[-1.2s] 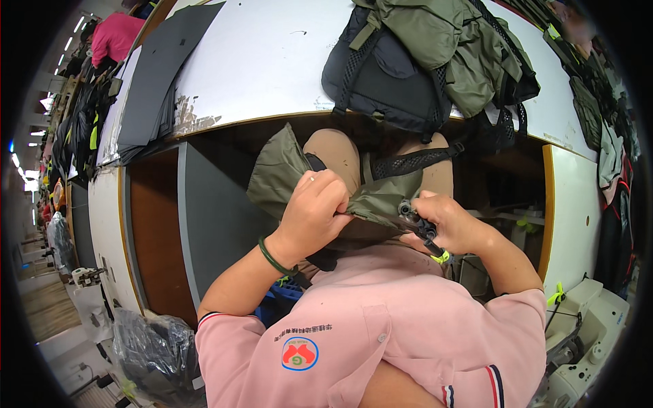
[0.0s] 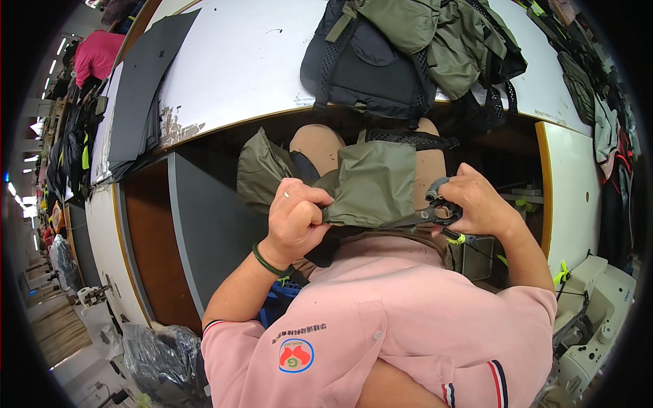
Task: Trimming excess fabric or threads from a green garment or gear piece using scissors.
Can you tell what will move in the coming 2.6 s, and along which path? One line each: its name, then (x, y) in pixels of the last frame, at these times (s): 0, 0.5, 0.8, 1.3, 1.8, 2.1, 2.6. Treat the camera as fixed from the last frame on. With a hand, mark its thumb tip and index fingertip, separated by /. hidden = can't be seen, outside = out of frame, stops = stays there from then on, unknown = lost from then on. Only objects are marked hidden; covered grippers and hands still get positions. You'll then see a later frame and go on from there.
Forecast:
olive green and black backpack piece: (352, 186) (338, 201) (334, 208) (338, 202) (345, 204) stops
black-handled scissors: (428, 214) (407, 212) (414, 216) (436, 204) (425, 188) (404, 191) (397, 196)
left hand: (329, 216)/(314, 222) (316, 215)/(298, 206) (287, 223)/(285, 216) (303, 237)/(298, 232) (319, 232)/(334, 213) (323, 228)/(340, 209) (331, 230)/(348, 212)
right hand: (437, 232)/(455, 207) (408, 228)/(420, 214) (417, 228)/(430, 214) (443, 214)/(449, 205) (434, 204)/(445, 186) (423, 213)/(433, 182) (417, 210)/(432, 184)

